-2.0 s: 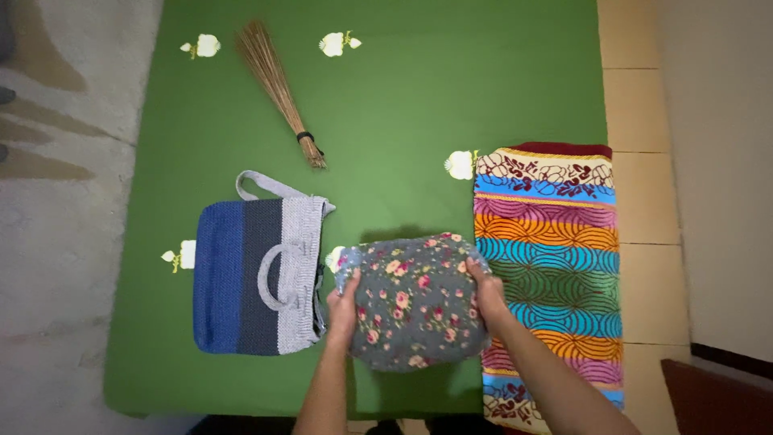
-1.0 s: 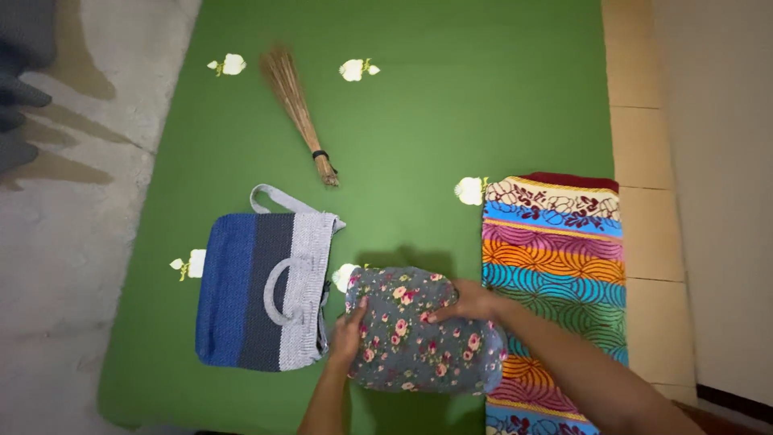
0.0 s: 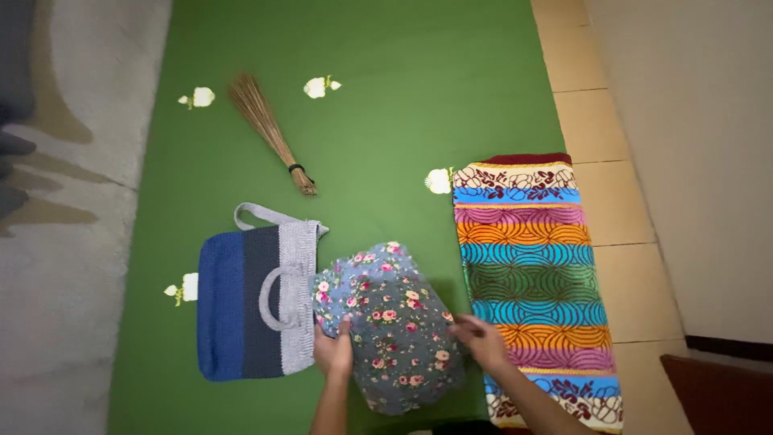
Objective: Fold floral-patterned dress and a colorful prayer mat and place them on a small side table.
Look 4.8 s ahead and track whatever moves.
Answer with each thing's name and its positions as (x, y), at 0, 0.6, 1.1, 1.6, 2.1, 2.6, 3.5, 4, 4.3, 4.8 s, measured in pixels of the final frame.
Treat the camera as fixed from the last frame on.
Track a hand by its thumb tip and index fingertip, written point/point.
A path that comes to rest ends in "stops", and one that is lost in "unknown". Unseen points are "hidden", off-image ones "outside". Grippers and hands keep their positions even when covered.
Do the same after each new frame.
blue-grey floral dress: (389, 326) (392, 310) (390, 322) (390, 312) (390, 312) (390, 312) (417, 315) (414, 361) outside outside
colorful striped prayer mat: (529, 284) (529, 284) (529, 284) (529, 284) (529, 284) (527, 264) (565, 266) stops
left hand: (348, 319)/(322, 315) (362, 341)/(343, 339) (378, 359)/(367, 357) (348, 336)/(319, 336) (385, 314)/(377, 302) (422, 299)/(420, 286) (407, 269)/(385, 254) (375, 364)/(384, 357) outside outside
right hand: (449, 334)/(450, 333) (439, 302)/(459, 282) (413, 300)/(418, 291) (451, 296)/(467, 287) unknown

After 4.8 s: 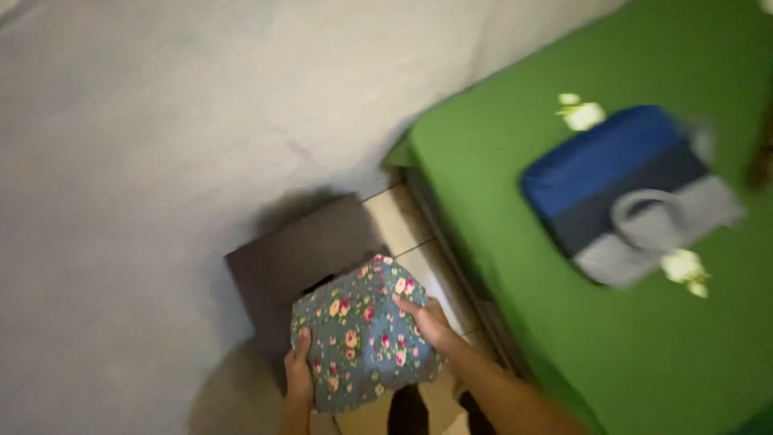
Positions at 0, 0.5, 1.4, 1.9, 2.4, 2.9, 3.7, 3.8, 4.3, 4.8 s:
blue-grey floral dress: (362, 335) (281, 292) (280, 277) (294, 281) (344, 302) hidden hidden hidden hidden hidden
left hand: (307, 329)/(325, 332) (237, 300)/(231, 301) (245, 311)/(245, 317) (221, 293)/(232, 283) (393, 331)/(379, 316) (700, 434)/(711, 429) outside outside outside outside
right hand: (397, 298)/(395, 303) (319, 254)/(351, 241) (316, 214)/(328, 210) (361, 240)/(363, 235) outside outside outside outside outside outside

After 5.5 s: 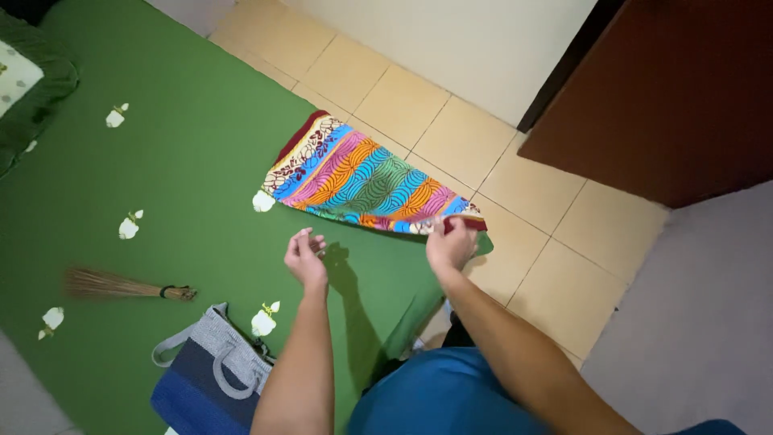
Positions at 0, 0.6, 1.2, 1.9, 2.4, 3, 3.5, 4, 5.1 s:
colorful striped prayer mat: (368, 184) (398, 140) (461, 156) (473, 118) (510, 129) (399, 154) (376, 188) (337, 227) (268, 201)
left hand: (303, 231)/(311, 230) (322, 184)/(311, 172) (415, 236)/(433, 263) (407, 224)/(421, 221) (348, 212)/(375, 205) (169, 93)/(174, 89) (171, 197)/(180, 207) (183, 318)/(190, 331) (195, 358)/(197, 352)
right hand: (436, 219)/(445, 224) (404, 45)/(405, 60) outside outside outside (654, 45)/(641, 53) (576, 58)/(568, 64) (438, 69)/(447, 85) (390, 106)/(387, 111)

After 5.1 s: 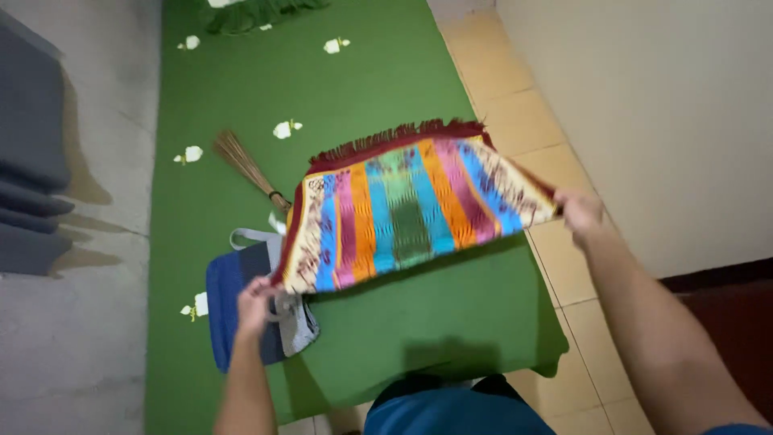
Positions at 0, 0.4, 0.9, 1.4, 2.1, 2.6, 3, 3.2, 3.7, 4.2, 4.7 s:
colorful striped prayer mat: (405, 208) (409, 243) (406, 244) (401, 260) (390, 248) (377, 247) (377, 244) (373, 241) (377, 248) (377, 255) (382, 217)
left hand: (272, 287)/(276, 284) (303, 355)/(310, 343) (300, 350)/(306, 358) (309, 370)/(313, 375) (287, 320)/(291, 328) (257, 257)/(262, 262) (304, 286)/(274, 293) (305, 284)/(270, 296) (315, 260)/(294, 250) (374, 228)/(358, 213) (360, 183)/(364, 186)
right hand: (561, 196)/(555, 199) (544, 262)/(543, 264) (552, 271)/(554, 274) (551, 288)/(553, 292) (525, 232)/(524, 232) (495, 186)/(494, 187) (482, 235)/(499, 245) (485, 243)/(500, 254) (481, 275)/(494, 284) (393, 285)/(394, 292) (424, 232)/(432, 231)

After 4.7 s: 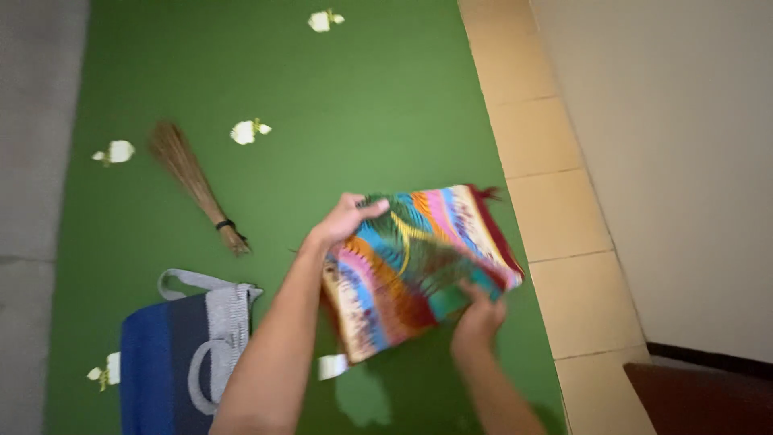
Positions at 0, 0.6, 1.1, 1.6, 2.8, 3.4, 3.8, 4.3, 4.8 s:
colorful striped prayer mat: (417, 266) (406, 254) (400, 307) (398, 301) (397, 288) (378, 273) (378, 273) (384, 333) outside
left hand: (386, 208)/(388, 209) (347, 325)/(341, 307) (350, 314)/(331, 306) (344, 274)/(337, 271) (337, 239)/(334, 237) (397, 318)/(387, 285) (359, 293)/(319, 280) (347, 339)/(349, 338) outside
right hand: (468, 286)/(474, 280) (467, 307)/(464, 302) (457, 302)/(456, 301) (433, 247)/(436, 231) (419, 217)/(425, 213) (426, 296)/(443, 269) (420, 276)/(440, 242) (435, 324)/(435, 317) (381, 430)/outside

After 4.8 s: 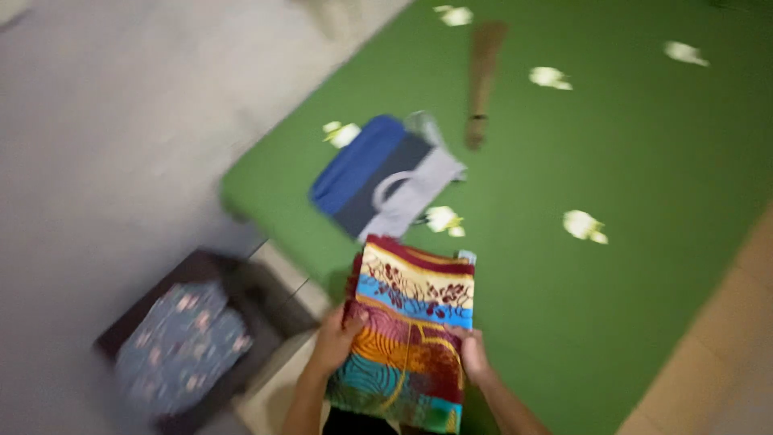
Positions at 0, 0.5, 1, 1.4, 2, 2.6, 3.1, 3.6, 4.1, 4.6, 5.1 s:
colorful striped prayer mat: (406, 334) (183, 377) (135, 386) (128, 375) (134, 375) (157, 342) stops
blue and grey knitted bag: (384, 181) (384, 181) (384, 181) (384, 181) (384, 181) (384, 181) (384, 181) (384, 181) (384, 181) (350, 167) (346, 172)
left hand: (365, 316)/(366, 304) (104, 388)/(104, 371) (34, 382)/(24, 372) (62, 421)/outside (23, 418)/outside (78, 394)/(60, 377) (143, 391)/(127, 391) (270, 318)/(258, 299) (348, 241)/(339, 201) (340, 204)/(343, 182) (283, 182)/(287, 178)
right hand: (451, 329)/(441, 335) (227, 369)/(234, 365) (162, 412)/(173, 412) (118, 351)/(137, 321) (102, 343)/(127, 312) (77, 383)/(72, 345) (247, 314)/(243, 309) (391, 277)/(387, 276) (410, 255)/(406, 252) (403, 235)/(406, 224) (410, 180)/(416, 139)

